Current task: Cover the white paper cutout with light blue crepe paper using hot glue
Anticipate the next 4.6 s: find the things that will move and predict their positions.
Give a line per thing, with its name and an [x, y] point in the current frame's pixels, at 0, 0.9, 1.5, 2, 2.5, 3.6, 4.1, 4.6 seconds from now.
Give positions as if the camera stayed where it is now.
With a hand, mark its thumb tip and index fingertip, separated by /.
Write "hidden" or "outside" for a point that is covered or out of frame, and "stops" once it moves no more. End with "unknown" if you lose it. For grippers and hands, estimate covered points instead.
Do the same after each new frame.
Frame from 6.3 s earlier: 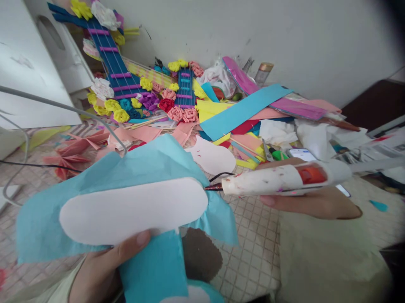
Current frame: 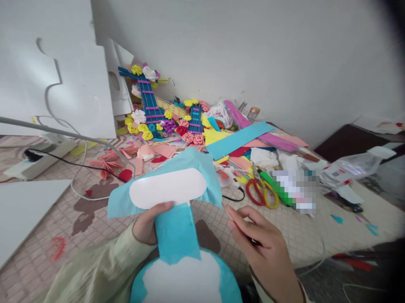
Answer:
white cutout with light blue crepe paper: [177, 232] [175, 224] [172, 235] [202, 245] [200, 227] [205, 236] [207, 241] [207, 246]
wooden stick: [225, 207] [209, 197] [248, 181] [307, 85] [323, 93] hidden hidden [315, 133]
left hand: [174, 202]/[179, 191] [172, 196]/[175, 190] [168, 201]/[170, 197] [192, 180]/[195, 177] [197, 181]/[202, 171] [217, 200]/[218, 188] [219, 204]/[220, 194] [221, 208]/[221, 198]
right hand: [233, 226]/[223, 208] [225, 226]/[212, 203] [265, 219]/[254, 215] [256, 170]/[238, 165] [270, 160]/[262, 171] unknown

